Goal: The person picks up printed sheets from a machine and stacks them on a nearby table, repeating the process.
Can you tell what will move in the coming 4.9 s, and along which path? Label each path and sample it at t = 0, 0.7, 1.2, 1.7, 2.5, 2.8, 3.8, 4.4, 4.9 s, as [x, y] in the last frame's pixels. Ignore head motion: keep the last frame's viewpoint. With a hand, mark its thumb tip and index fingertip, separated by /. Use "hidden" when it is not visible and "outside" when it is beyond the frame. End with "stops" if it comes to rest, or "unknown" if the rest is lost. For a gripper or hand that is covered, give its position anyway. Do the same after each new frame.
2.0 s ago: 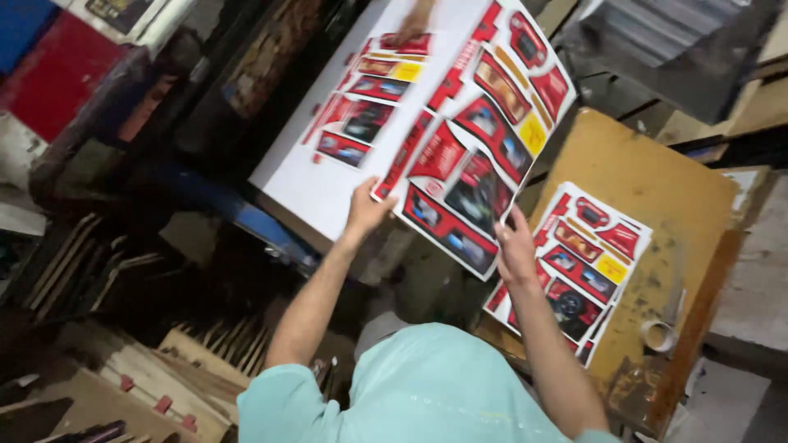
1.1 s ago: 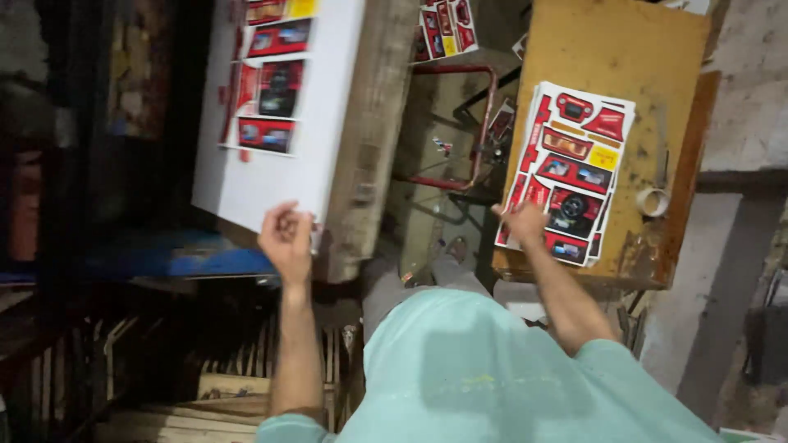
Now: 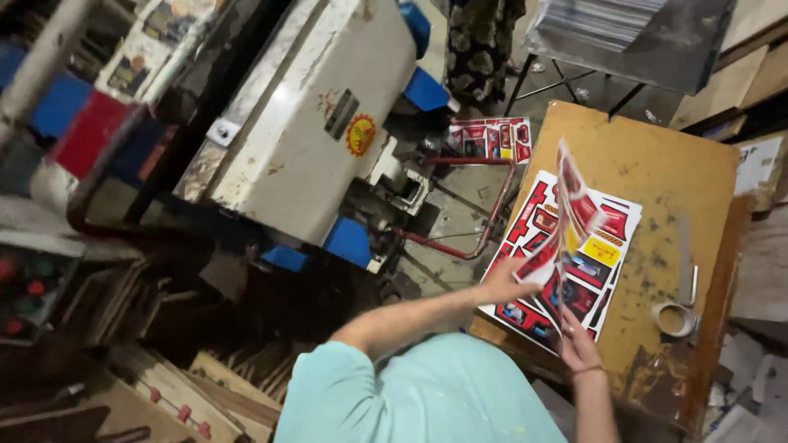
red printed sticker sheet: [564, 236] [350, 97] [289, 68] [289, 68] [289, 68] [289, 68] hidden hidden hidden
red printed sticker sheet: [581, 271] [581, 271] [581, 271] [575, 253] [548, 206] [441, 117] [335, 62] stops
red printed sticker sheet: hidden hidden hidden hidden [582, 251] [582, 251] [582, 251] [572, 254] [558, 230]
left hand: [541, 289]/[543, 269] [339, 163]/[332, 162] [321, 188]/[314, 183] [436, 238]/[435, 227] [530, 251]/[530, 237] [383, 190]/[383, 180] [319, 161]/[316, 156] [494, 305]/[497, 291] [531, 256]/[529, 245]
right hand: [560, 320]/[553, 301] [420, 170]/[427, 159] [469, 186]/[475, 187] [497, 270]/[518, 277] [548, 295]/[544, 274] [477, 210]/[480, 186] [498, 219]/[516, 228] [505, 273]/[514, 280] [563, 303]/[559, 292]

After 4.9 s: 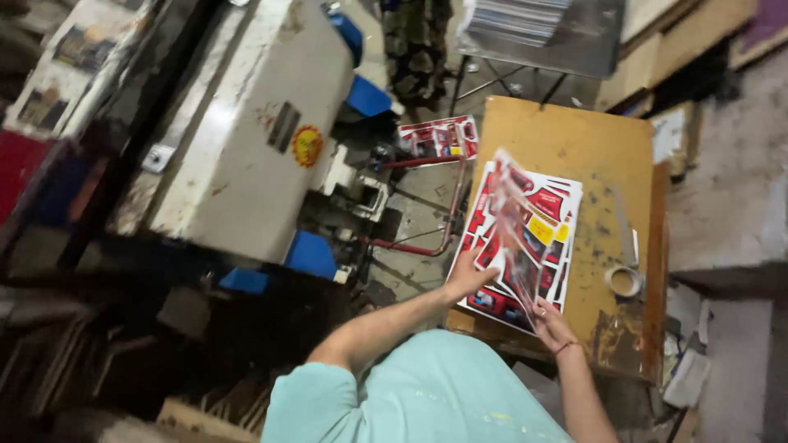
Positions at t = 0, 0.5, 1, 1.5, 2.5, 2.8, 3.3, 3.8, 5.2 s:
red printed sticker sheet: [515, 240] [315, 129] [286, 112] [187, 9] [187, 9] [187, 9] [187, 9] hidden hidden
red printed sticker sheet: [542, 252] [542, 252] [542, 252] [542, 252] [536, 222] [432, 154] [350, 140] [319, 123] [319, 123]
red printed sticker sheet: hidden hidden hidden hidden [548, 241] [548, 241] [548, 241] [548, 241] [493, 172]
left hand: [494, 269]/[491, 258] [303, 204]/[300, 198] [305, 188]/[300, 187] [277, 217]/[273, 210] [524, 257]/[522, 244] [373, 204]/[371, 188] [299, 185]/[294, 188] [267, 203]/[258, 202] [434, 218]/[434, 201]
right hand: [534, 305]/[528, 294] [403, 213]/[404, 195] [391, 192]/[395, 179] [464, 257]/[480, 260] [554, 298]/[546, 284] [475, 227]/[466, 213] [387, 185]/[393, 173] [438, 190]/[441, 188] [508, 258]/[502, 240]

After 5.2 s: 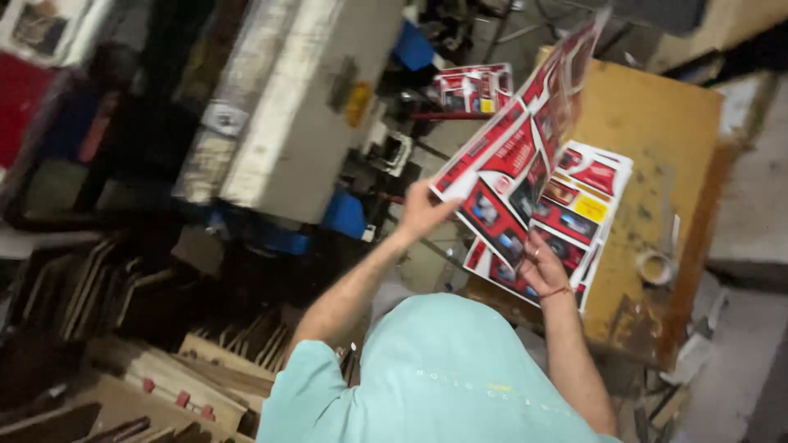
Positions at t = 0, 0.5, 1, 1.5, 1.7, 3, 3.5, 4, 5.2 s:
red printed sticker sheet: [523, 154] [364, 95] [337, 83] [337, 83] [337, 83] [337, 83] hidden hidden hidden
red printed sticker sheet: [564, 224] [564, 224] [564, 224] [564, 224] [548, 224] [349, 87] outside stops
red printed sticker sheet: hidden hidden hidden hidden hidden [541, 204] [541, 204] [541, 204] [389, 74]
left hand: [458, 200]/[459, 182] [309, 154]/[305, 151] [288, 156]/[280, 154] [391, 207]/[390, 197] [468, 274]/[471, 262] [296, 143]/[292, 143] [278, 146]/[271, 143] [402, 210]/[402, 201] [317, 145]/[315, 137]
right hand: [526, 244]/[521, 224] [397, 156]/[402, 145] [419, 147]/[421, 142] [481, 247]/[497, 254] [484, 245]/[494, 253] [383, 151]/[392, 139] [424, 138]/[429, 135] [468, 242]/[488, 243] [422, 160]/[419, 137]

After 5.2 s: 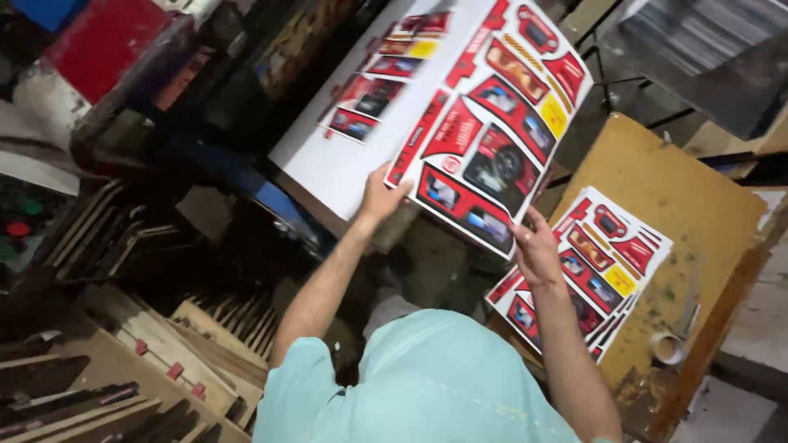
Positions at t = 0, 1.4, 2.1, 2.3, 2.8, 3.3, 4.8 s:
red printed sticker sheet: [495, 129] hidden hidden hidden [541, 7] [541, 7] hidden
red printed sticker sheet: [585, 273] [585, 273] [613, 262] [591, 205] [444, 109] [422, 91] hidden
red printed sticker sheet: hidden hidden [586, 271] [586, 271] [586, 271] [586, 271] [554, 194]
left hand: [411, 181]/[409, 172] [483, 281]/[485, 268] [601, 303]/[601, 283] [530, 236]/[524, 217] [382, 142]/[375, 140] [360, 145]/[351, 143] [516, 223]/[511, 208]
right hand: [513, 225]/[513, 200] [513, 285]/[524, 294] [590, 331]/[586, 312] [583, 283]/[582, 258] [463, 169]/[475, 161] [523, 190]/[528, 192] [571, 265]/[571, 245]

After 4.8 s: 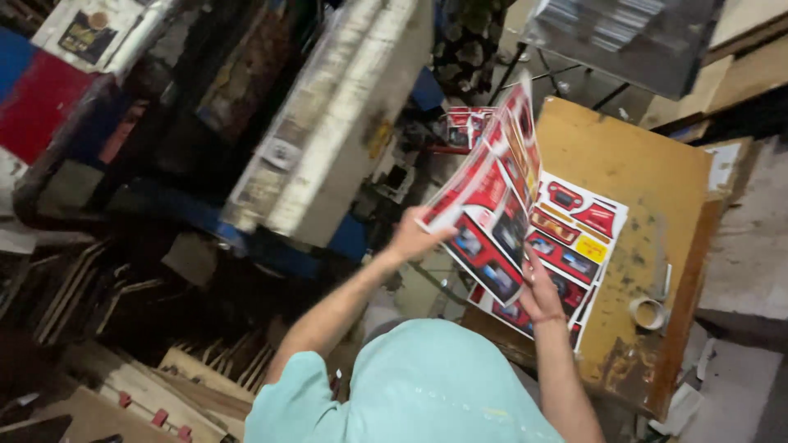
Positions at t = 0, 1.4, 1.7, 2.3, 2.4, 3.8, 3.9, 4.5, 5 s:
red printed sticker sheet: [557, 258] [557, 258] [580, 257] [591, 219] [555, 191] hidden hidden hidden hidden
red printed sticker sheet: hidden hidden hidden [593, 250] [593, 250] [593, 250] [593, 250] [583, 240] [571, 241]
left hand: [453, 233]/[449, 218] [388, 225]/[389, 217] [490, 321]/[492, 305] [546, 273]/[547, 256] [498, 228]/[496, 210] [389, 209]/[386, 200] [436, 243]/[436, 232] [496, 292]/[485, 274] [497, 306]/[484, 282]
right hand: [523, 264]/[521, 243] [495, 290]/[508, 292] [495, 281]/[501, 283] [559, 311]/[555, 294] [546, 280]/[543, 259] [501, 290]/[520, 300] [505, 291]/[524, 300] [498, 280]/[507, 283] [493, 284]/[500, 281]

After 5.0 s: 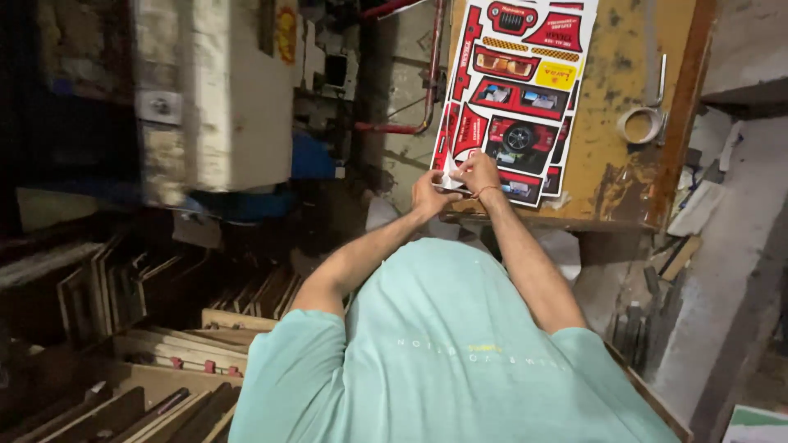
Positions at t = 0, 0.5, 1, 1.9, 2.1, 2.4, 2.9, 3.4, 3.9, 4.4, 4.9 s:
red printed sticker sheet: [511, 98] [531, 96] [549, 106] [520, 88] [516, 88] [470, 82] [240, 7] [225, 9] hidden hidden hidden
red printed sticker sheet: hidden hidden hidden hidden hidden [523, 95] [523, 95] [523, 95] [523, 95] [509, 86] [420, 72]
left hand: [460, 196]/[443, 174] [467, 201]/[457, 170] [505, 181]/[498, 176] [468, 167]/[458, 156] [486, 154]/[473, 137] [447, 130]/[446, 100] [228, 95]/[218, 90] [217, 114]/[206, 111] [252, 161]/[244, 150] [484, 180]/[479, 169] [372, 117]/[370, 95]
right hand: [451, 173]/[458, 168] [478, 180]/[489, 172] [546, 168]/[552, 163] [530, 180]/[552, 168] [536, 179]/[547, 169] [505, 159]/[496, 139] [318, 82]/[324, 62] [343, 73]/[344, 67] [449, 171]/[462, 175] [486, 162]/[485, 158] [468, 145]/[459, 119]

